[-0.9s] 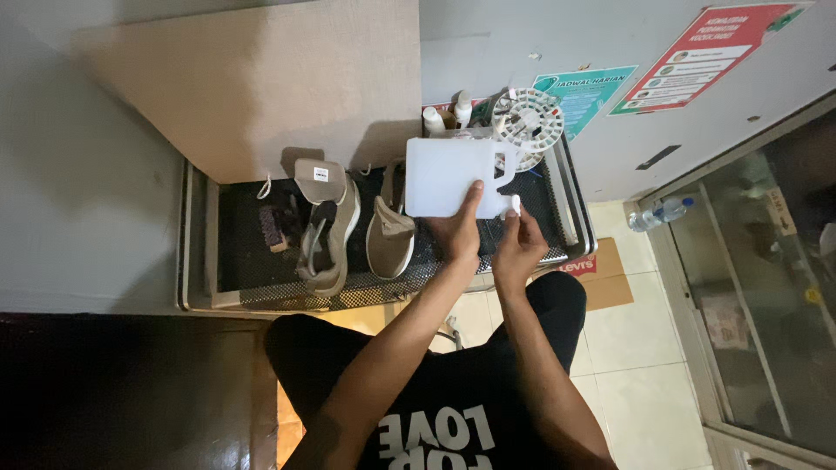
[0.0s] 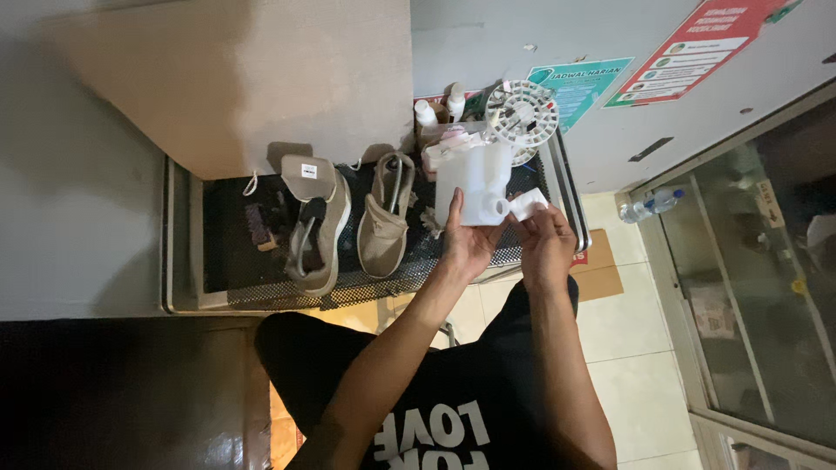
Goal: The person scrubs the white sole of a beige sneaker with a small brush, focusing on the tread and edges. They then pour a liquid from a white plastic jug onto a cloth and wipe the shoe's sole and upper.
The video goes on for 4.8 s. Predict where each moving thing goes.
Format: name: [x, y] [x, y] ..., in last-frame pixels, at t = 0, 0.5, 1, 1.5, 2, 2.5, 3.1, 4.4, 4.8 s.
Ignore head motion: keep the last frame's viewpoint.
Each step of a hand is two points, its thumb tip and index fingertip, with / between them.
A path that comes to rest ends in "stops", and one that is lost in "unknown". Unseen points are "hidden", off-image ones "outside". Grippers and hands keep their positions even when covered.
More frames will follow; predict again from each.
white plastic jug: [473, 183] [462, 176] [469, 177] [462, 182] [462, 181] [451, 176] [492, 190] [520, 203] [520, 203]
small white cloth pad: [528, 204] [528, 200] [526, 214] [522, 205] [523, 211] [512, 205] [541, 205] [464, 230] [410, 247]
beige sneaker with white sole: [385, 217] [385, 217] [385, 217] [385, 217] [385, 217] [385, 217] [385, 217] [351, 209] [342, 216]
left hand: [460, 189]/[489, 200] [464, 182]/[472, 193] [512, 199]/[452, 187] [469, 183]/[458, 198] [452, 187]/[472, 199] [488, 179]/[429, 180] [500, 190]/[511, 208] [343, 258]/[377, 231] [306, 243]/[363, 224]
right hand: [538, 212]/[536, 206] [526, 210]/[529, 199] [523, 224]/[523, 219] [520, 215]/[522, 210] [517, 211]/[525, 214] [511, 219]/[507, 212] [539, 214]/[543, 205] [461, 240]/[477, 214] [406, 257]/[416, 238]

